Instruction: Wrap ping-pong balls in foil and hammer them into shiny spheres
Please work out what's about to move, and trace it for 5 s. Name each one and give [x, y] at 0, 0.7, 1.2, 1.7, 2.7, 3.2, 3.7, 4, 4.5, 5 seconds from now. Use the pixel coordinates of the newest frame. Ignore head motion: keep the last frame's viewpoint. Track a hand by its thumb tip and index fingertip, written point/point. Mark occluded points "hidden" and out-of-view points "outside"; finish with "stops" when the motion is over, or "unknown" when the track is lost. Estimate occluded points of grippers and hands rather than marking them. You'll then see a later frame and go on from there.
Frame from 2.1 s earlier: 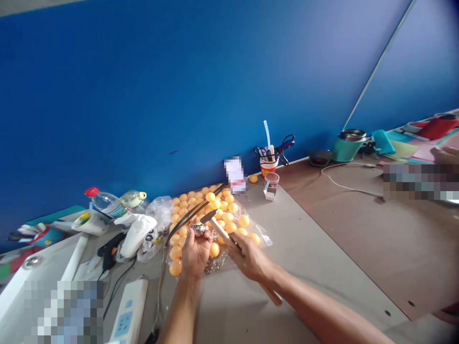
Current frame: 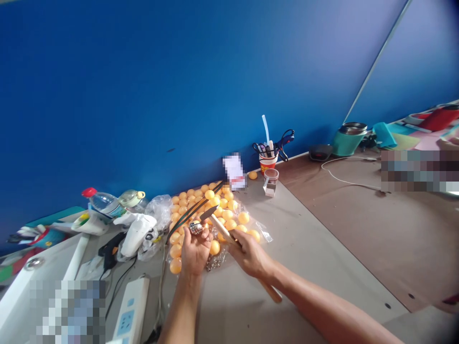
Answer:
wooden-handled hammer: [242, 253] [240, 258] [240, 256] [241, 255] [242, 256] [241, 259] [243, 250] [251, 236] [261, 218] [267, 220]
right hand: [230, 248]/[236, 249] [230, 252]/[236, 252] [229, 251]/[236, 253] [230, 251]/[237, 252] [229, 251]/[236, 253] [230, 251]/[236, 252] [232, 246]/[240, 247] [241, 230]/[238, 226] [252, 215]/[249, 208] [260, 216]/[257, 214]

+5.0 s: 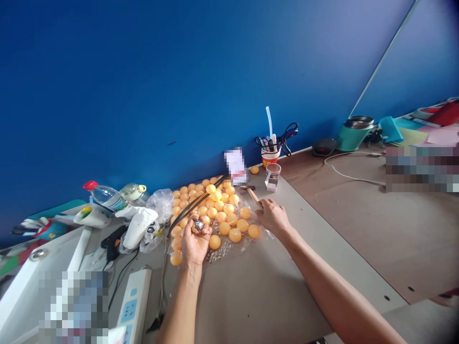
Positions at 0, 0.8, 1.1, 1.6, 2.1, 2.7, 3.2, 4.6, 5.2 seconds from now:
ball with shiny metal covering: [199, 226] [202, 222] [201, 223] [202, 223] [204, 223] [210, 219] [215, 221] [221, 223] [222, 222]
left hand: [195, 219]/[197, 219] [200, 219]/[200, 215] [198, 218]/[199, 215] [198, 218]/[200, 215] [202, 219]/[202, 216] [207, 220]/[206, 208] [214, 224]/[213, 213] [220, 227]/[220, 216] [220, 227]/[221, 217]
right hand: [261, 210]/[259, 208] [242, 222]/[235, 221] [222, 259]/[222, 263] [222, 256]/[222, 258] [229, 245]/[230, 249] [231, 242]/[230, 241] [235, 229]/[238, 228] [230, 226]/[231, 227] [228, 228]/[229, 229]

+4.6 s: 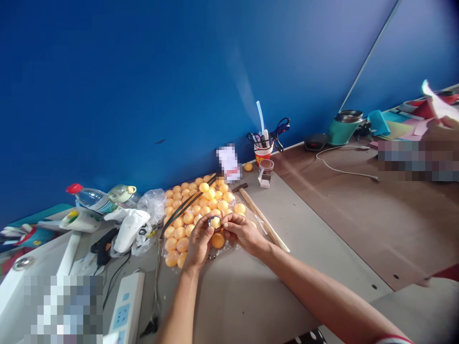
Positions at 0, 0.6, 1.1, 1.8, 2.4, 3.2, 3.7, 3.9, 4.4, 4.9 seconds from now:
orange ping-pong ball: [217, 241] [217, 241] [217, 241] [217, 241] [217, 241] [217, 241] [217, 241] [217, 241] [218, 253] [220, 252]

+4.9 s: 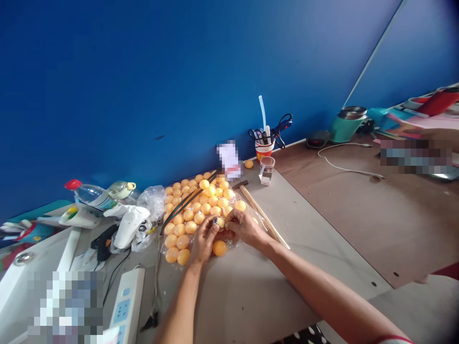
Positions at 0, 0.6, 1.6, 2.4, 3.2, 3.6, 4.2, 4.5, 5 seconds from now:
wooden-handled hammer: [263, 214] [263, 214] [263, 214] [263, 214] [262, 214] [255, 207] [235, 228] stops
ball with shiny metal covering: [219, 222] [207, 218] [202, 218] [197, 219] [201, 219] [196, 218] stops
left hand: [217, 224]/[219, 216] [201, 217]/[204, 205] [199, 216]/[202, 210] [195, 216]/[198, 210] [203, 220]/[201, 208] [198, 218]/[197, 209] stops
right hand: [228, 226]/[229, 224] [225, 233]/[223, 231] [225, 236]/[224, 241] [234, 216]/[227, 216] [255, 205]/[254, 204] [249, 198]/[246, 202] [228, 230]/[234, 232] stops

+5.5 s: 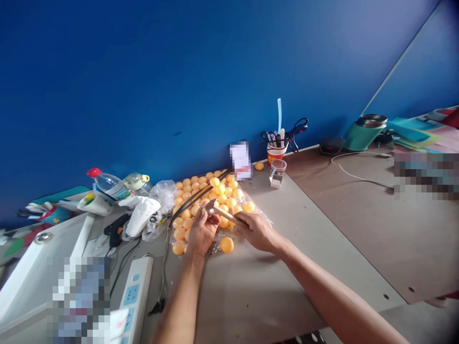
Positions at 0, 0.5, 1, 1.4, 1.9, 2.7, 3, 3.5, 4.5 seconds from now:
wooden-handled hammer: [245, 226] [244, 226] [245, 225] [244, 227] [244, 226] [243, 229] [243, 229] [244, 228] [256, 211]
left hand: [207, 211]/[206, 204] [209, 212]/[207, 204] [213, 214]/[208, 203] [219, 216]/[210, 206] [217, 215]/[209, 208] [215, 216]/[209, 214] [215, 217]/[209, 215] [214, 217]/[208, 214] [217, 215]/[210, 212]
right hand: [237, 228]/[242, 229] [238, 229]/[243, 230] [238, 226]/[243, 229] [237, 228]/[241, 229] [238, 228]/[239, 229] [238, 231]/[242, 231] [237, 232]/[243, 231] [238, 232]/[243, 232] [250, 209]/[248, 211]

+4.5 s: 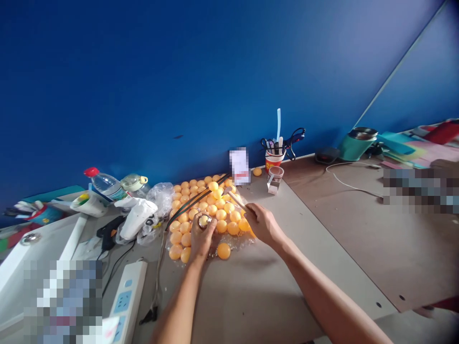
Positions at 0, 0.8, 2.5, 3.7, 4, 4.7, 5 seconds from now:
ball with shiny metal covering: [204, 222] [207, 224] [203, 225] [206, 225] [209, 224] [216, 218] [218, 219]
left hand: [215, 219]/[209, 216] [202, 216]/[211, 224] [200, 217]/[209, 221] [201, 216]/[209, 220] [204, 215]/[211, 217] [214, 223]/[213, 206] [215, 223]/[216, 211]
right hand: [248, 215]/[246, 216] [256, 211]/[254, 211] unknown

